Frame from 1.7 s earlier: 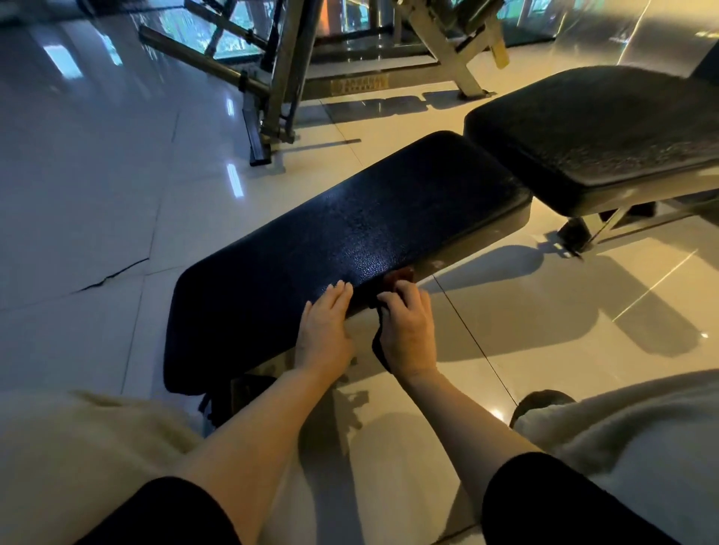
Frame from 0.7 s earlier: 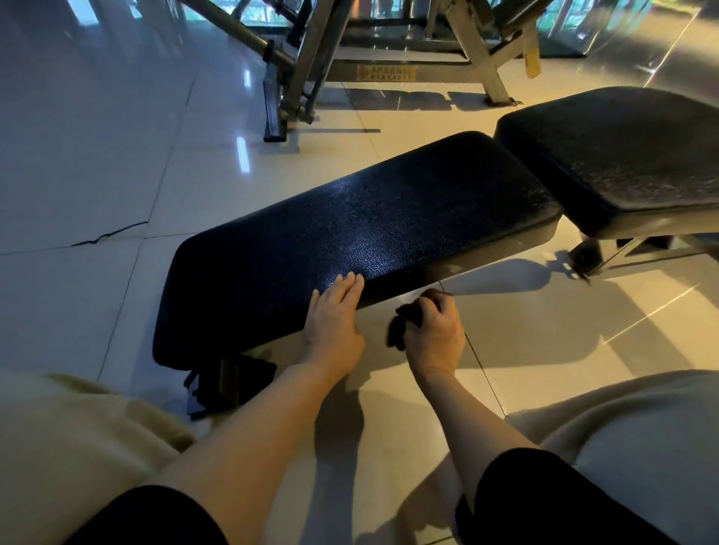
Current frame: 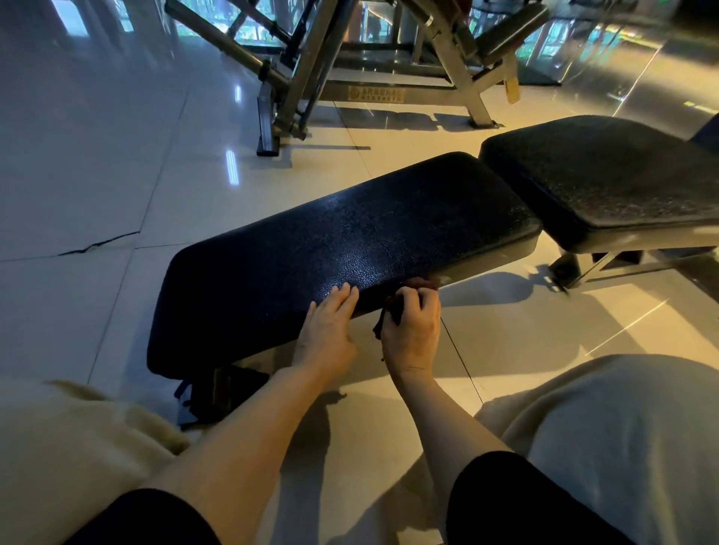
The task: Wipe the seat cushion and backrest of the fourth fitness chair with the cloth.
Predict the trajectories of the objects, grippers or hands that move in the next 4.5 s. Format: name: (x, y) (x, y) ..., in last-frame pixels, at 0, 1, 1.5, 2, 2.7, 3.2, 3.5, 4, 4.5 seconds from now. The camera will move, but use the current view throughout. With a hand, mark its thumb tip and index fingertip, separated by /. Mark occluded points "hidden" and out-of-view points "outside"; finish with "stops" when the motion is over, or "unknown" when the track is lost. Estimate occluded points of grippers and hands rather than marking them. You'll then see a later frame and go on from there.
dark reddish-brown cloth: (393, 308) (318, 329) (275, 346) (402, 304) (470, 274) (443, 287) (466, 289) (489, 273) (508, 268)
left hand: (342, 327)/(351, 275) (277, 349)/(273, 302) (238, 360)/(233, 315) (364, 315)/(373, 280) (396, 302)/(411, 260) (396, 303)/(410, 259) (394, 302)/(410, 257) (392, 302)/(409, 257) (396, 303)/(412, 270)
right hand: (388, 310)/(397, 297) (325, 331)/(332, 317) (275, 353)/(276, 335) (408, 302)/(415, 291) (461, 274)/(473, 264) (433, 287)/(444, 278) (476, 280)/(488, 271) (483, 271)/(494, 264) (492, 266)/(509, 258)

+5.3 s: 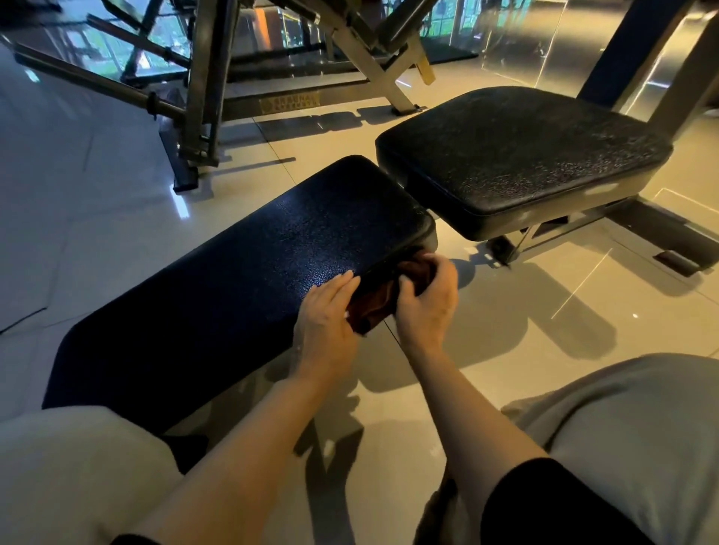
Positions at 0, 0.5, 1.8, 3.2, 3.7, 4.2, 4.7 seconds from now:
dark reddish-brown cloth: (395, 284) (424, 271) (412, 263) (198, 407) (186, 403) (176, 407) (257, 357)
left hand: (342, 313)/(353, 278) (337, 319)/(354, 277) (311, 336)/(320, 298) (153, 457)/(137, 407) (144, 465)/(133, 409) (138, 465)/(127, 411) (229, 392)/(221, 347)
right hand: (404, 277)/(419, 256) (423, 262)/(448, 251) (400, 267)/(411, 250) (194, 403)/(201, 388) (171, 407)/(181, 392) (164, 406)/(176, 396) (268, 334)/(278, 329)

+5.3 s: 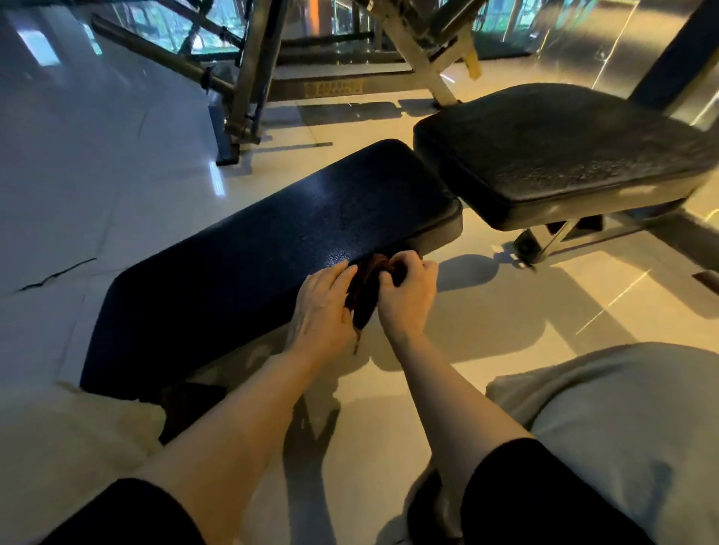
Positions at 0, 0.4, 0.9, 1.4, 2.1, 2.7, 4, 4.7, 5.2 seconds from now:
dark reddish-brown cloth: (371, 283) (414, 262) (447, 232) (502, 214) (528, 225) (553, 214) (534, 228) (587, 214) (549, 219)
left hand: (348, 303)/(351, 258) (398, 275)/(406, 233) (418, 245)/(424, 200) (459, 234)/(475, 202) (495, 212)/(510, 196) (485, 220)/(512, 192) (467, 237)/(500, 196) (465, 236)/(499, 197) (456, 233)/(484, 195)
right hand: (389, 270)/(391, 261) (425, 262)/(423, 252) (459, 226)/(456, 211) (519, 206)/(528, 184) (525, 233)/(532, 216) (546, 222)/(561, 202) (543, 227)/(553, 211) (573, 214)/(604, 202) (543, 223)/(567, 203)

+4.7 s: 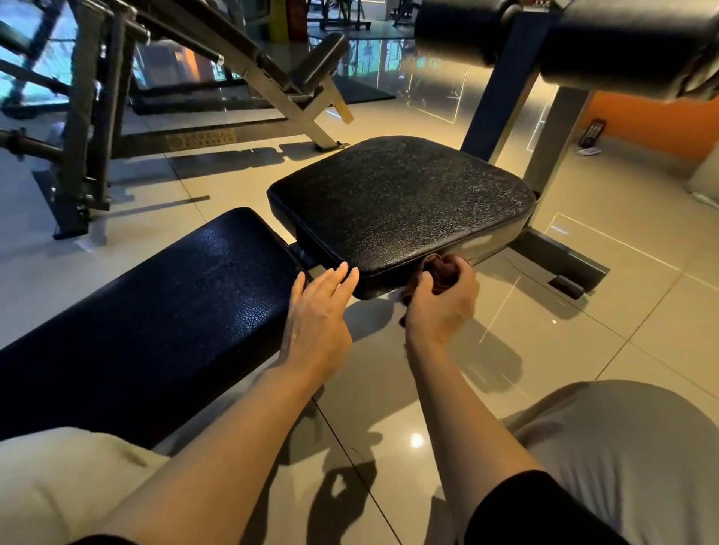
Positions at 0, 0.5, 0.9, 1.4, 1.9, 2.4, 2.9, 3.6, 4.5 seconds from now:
dark reddish-brown cloth: (436, 274) (403, 285) (313, 320) (333, 342) (401, 287) (413, 297) (430, 271) (446, 284) (480, 247)
left hand: (324, 317)/(350, 270) (311, 317)/(333, 271) (277, 317)/(276, 274) (294, 310)/(299, 274) (360, 298)/(374, 262) (360, 301)/(376, 265) (384, 293)/(394, 259) (411, 267)/(419, 231) (424, 262)/(442, 223)
right hand: (423, 276)/(448, 261) (398, 290)/(416, 266) (317, 334)/(312, 289) (336, 335)/(330, 305) (413, 292)/(413, 264) (419, 302)/(422, 276) (432, 286)/(437, 259) (450, 293)/(456, 267) (480, 258)/(491, 231)

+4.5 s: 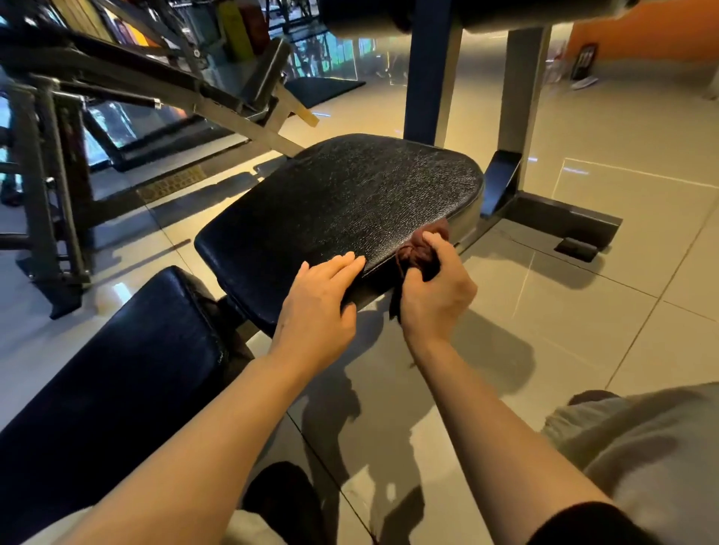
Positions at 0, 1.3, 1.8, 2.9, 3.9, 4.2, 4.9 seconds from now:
dark reddish-brown cloth: (417, 258) (429, 251) (427, 259) (414, 294) (418, 239) (398, 257) (395, 267)
left hand: (349, 294)/(360, 244) (354, 301)/(360, 244) (355, 301)/(361, 245) (358, 297)/(362, 236) (372, 302)/(362, 239) (371, 301)/(365, 240) (358, 314)/(353, 253)
right hand: (419, 272)/(426, 236) (414, 252)/(425, 234) (417, 265)/(429, 239) (410, 252)/(406, 228) (413, 254)/(419, 233) (390, 265)/(405, 241) (396, 272)/(399, 254)

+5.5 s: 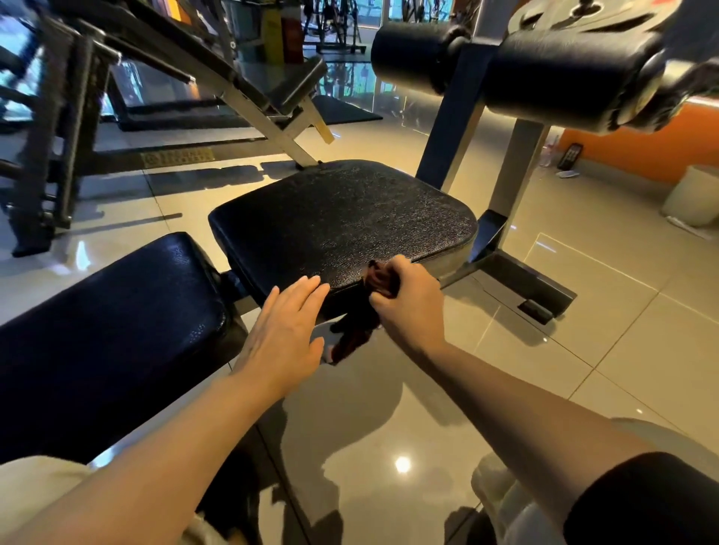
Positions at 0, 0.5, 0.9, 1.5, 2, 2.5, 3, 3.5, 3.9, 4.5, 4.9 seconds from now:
dark reddish-brown cloth: (375, 290) (307, 324) (311, 311) (403, 276) (424, 261) (439, 266) (432, 302) (456, 265) (465, 255) (472, 251) (489, 239)
left hand: (323, 329)/(327, 271) (290, 345)/(289, 283) (242, 362)/(246, 306) (302, 347)/(317, 297) (384, 306)/(397, 261) (406, 296)/(415, 253) (419, 295)/(429, 250) (453, 266)/(452, 228) (448, 273)/(450, 237) (450, 277)/(448, 237) (451, 279)/(448, 239)
right hand: (374, 292)/(381, 280) (302, 338)/(305, 310) (304, 324)/(315, 299) (399, 276)/(411, 267) (424, 271)/(432, 244) (432, 280)/(434, 257) (426, 312)/(415, 291) (459, 277)/(453, 258) (469, 269)/(464, 253) (472, 257)/(472, 241) (473, 260)/(471, 250)

